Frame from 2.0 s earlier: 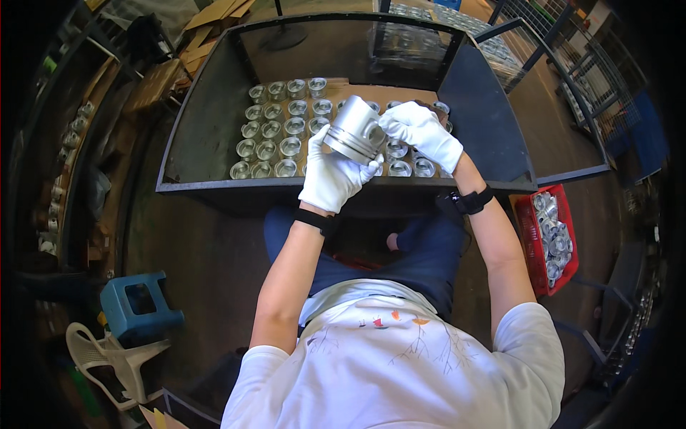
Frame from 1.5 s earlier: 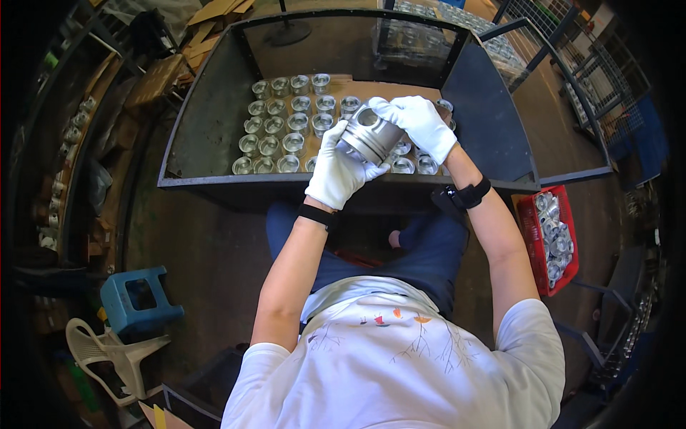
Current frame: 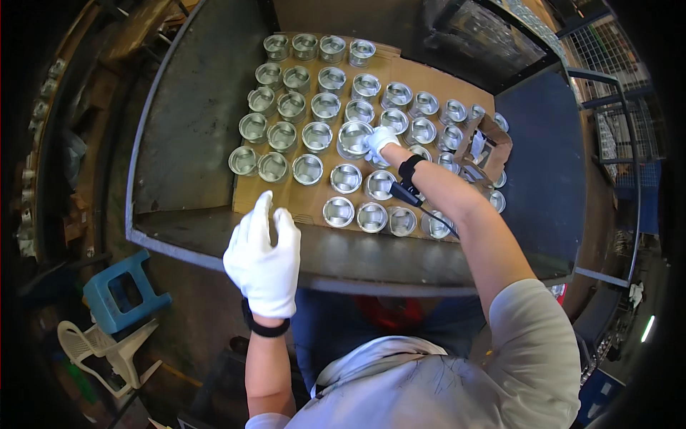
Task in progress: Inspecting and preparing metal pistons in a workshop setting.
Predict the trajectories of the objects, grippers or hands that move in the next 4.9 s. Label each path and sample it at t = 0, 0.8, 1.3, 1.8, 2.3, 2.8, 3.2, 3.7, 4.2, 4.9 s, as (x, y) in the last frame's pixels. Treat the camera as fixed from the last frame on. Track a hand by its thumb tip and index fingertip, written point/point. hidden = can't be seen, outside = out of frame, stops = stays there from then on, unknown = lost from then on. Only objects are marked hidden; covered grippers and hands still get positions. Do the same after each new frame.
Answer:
silver metal piston: (360, 112) (363, 111) (370, 106) (475, 103) (559, 192) (535, 280) (529, 272) (540, 279) (536, 286) (538, 268)
left hand: (275, 217)/(268, 197) (268, 227)/(269, 201) (273, 222)/(272, 200) (279, 201)/(272, 187) (378, 210)/(388, 187) (540, 304)/(547, 266) (508, 261)/(531, 260) (510, 286)/(520, 271) (509, 309)/(523, 282) (517, 323)/(528, 293)
right hand: (363, 143)/(364, 149) (364, 118)/(370, 115) (363, 112)/(373, 111) (497, 81)/(482, 79) (567, 175)/(556, 167) (529, 244)/(522, 222) (537, 238)/(531, 217) (555, 227)/(546, 228) (543, 226)/(536, 234) (544, 230)/(538, 237)

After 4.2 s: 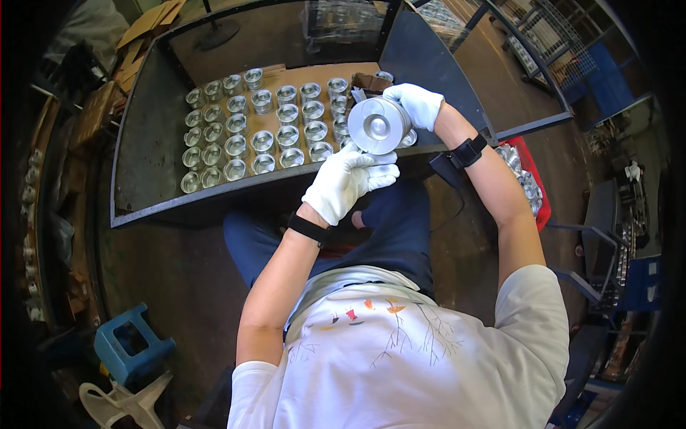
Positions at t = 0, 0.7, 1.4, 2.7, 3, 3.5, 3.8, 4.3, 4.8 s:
silver metal piston: (378, 125) (396, 126) (369, 125) (422, 216) (418, 209) (412, 201) (413, 200) (411, 199) (425, 200)
left hand: (373, 158)/(381, 138) (388, 165)/(396, 145) (346, 125)/(363, 116) (415, 183)/(427, 191) (408, 179)/(422, 183) (396, 173)/(411, 175) (399, 177)/(410, 175) (395, 171)/(409, 173) (409, 176)/(421, 178)
right hand: (381, 97)/(378, 105) (394, 103)/(392, 111) (386, 136)/(379, 119) (406, 232)/(409, 214) (404, 230)/(407, 213) (403, 226)/(405, 211) (404, 225)/(407, 210) (403, 223)/(404, 207) (421, 222)/(421, 207)

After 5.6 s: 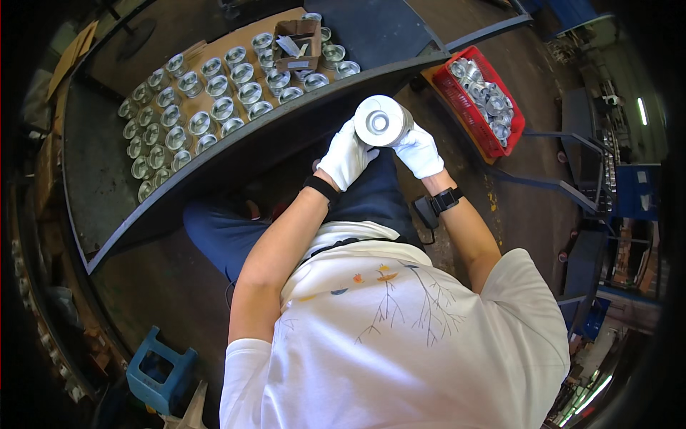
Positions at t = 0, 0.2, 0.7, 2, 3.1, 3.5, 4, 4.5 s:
silver metal piston: (382, 121) (383, 121) (383, 119) (384, 112) (382, 108) (388, 103) (398, 101) (400, 103)
left hand: (354, 117)/(373, 115) (356, 116)/(375, 114) (357, 116)/(375, 113) (379, 141)/(376, 119) (377, 148)/(362, 116) (383, 148)/(388, 117) (372, 132)/(371, 102) (379, 139)/(376, 107)
right hand: (401, 139)/(391, 113) (401, 137)/(392, 112) (400, 136)/(392, 111) (408, 123)/(394, 98) (407, 118)/(391, 94) (390, 114)/(393, 100) (412, 109)/(403, 96) (406, 110)/(403, 92)

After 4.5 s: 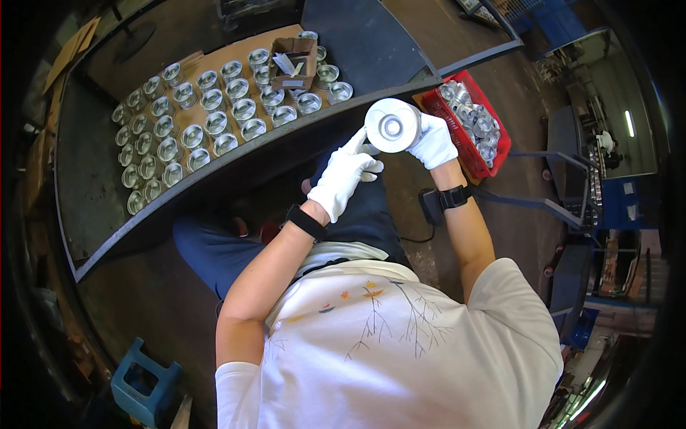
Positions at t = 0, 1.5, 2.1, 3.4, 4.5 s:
silver metal piston: (393, 125) (393, 139) (346, 161) (316, 186) (326, 199)
left hand: (373, 161)/(370, 130) (382, 184)/(381, 162) (329, 134)/(351, 134) (314, 172)/(326, 166) (335, 196)/(339, 186)
right hand: (399, 133)/(397, 115) (394, 123)/(391, 127) (356, 134)/(349, 141) (351, 173)/(350, 169) (343, 185)/(341, 179)

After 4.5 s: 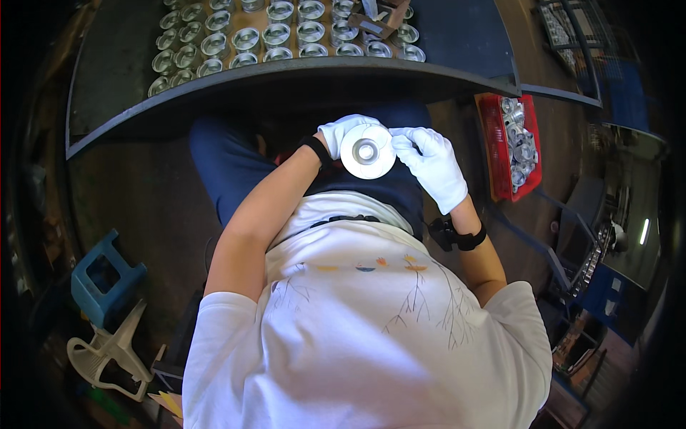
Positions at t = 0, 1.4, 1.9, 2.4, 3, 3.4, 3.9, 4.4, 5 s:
silver metal piston: (368, 151) (378, 170) (380, 170) (382, 171) (386, 170) (391, 171) (390, 170) (381, 159) (435, 126)
left hand: (379, 152)/(386, 144) (395, 150)/(400, 159) (384, 167)/(394, 158) (395, 154)/(402, 163) (393, 145)/(400, 161) (391, 158)/(394, 162) (392, 164)/(392, 165) (384, 131)/(401, 138) (415, 95)/(428, 98)
right hand: (398, 145)/(398, 138) (400, 155)/(401, 148) (415, 166)/(414, 152) (386, 194)/(378, 170) (393, 186)/(393, 165) (395, 188)/(395, 166) (391, 179)/(394, 174) (421, 144)/(421, 135) (465, 99)/(452, 100)

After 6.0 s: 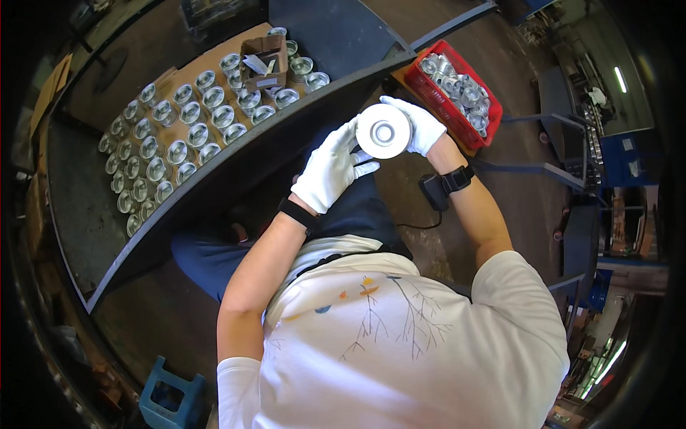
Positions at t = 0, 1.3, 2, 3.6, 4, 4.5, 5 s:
silver metal piston: (384, 131) (365, 138) (362, 138) (367, 151) (371, 152) (373, 153) (364, 163)
left hand: (345, 127)/(367, 121) (336, 125)/(380, 132) (335, 129)/(384, 137) (343, 154)/(385, 157) (352, 155)/(391, 161) (353, 157)/(391, 163) (345, 145)/(367, 150)
right hand: (388, 97)/(379, 105) (367, 106)/(354, 109) (361, 106)/(347, 111) (351, 128)/(344, 135) (354, 131)/(348, 138) (354, 133)/(350, 140) (347, 141)/(341, 147)

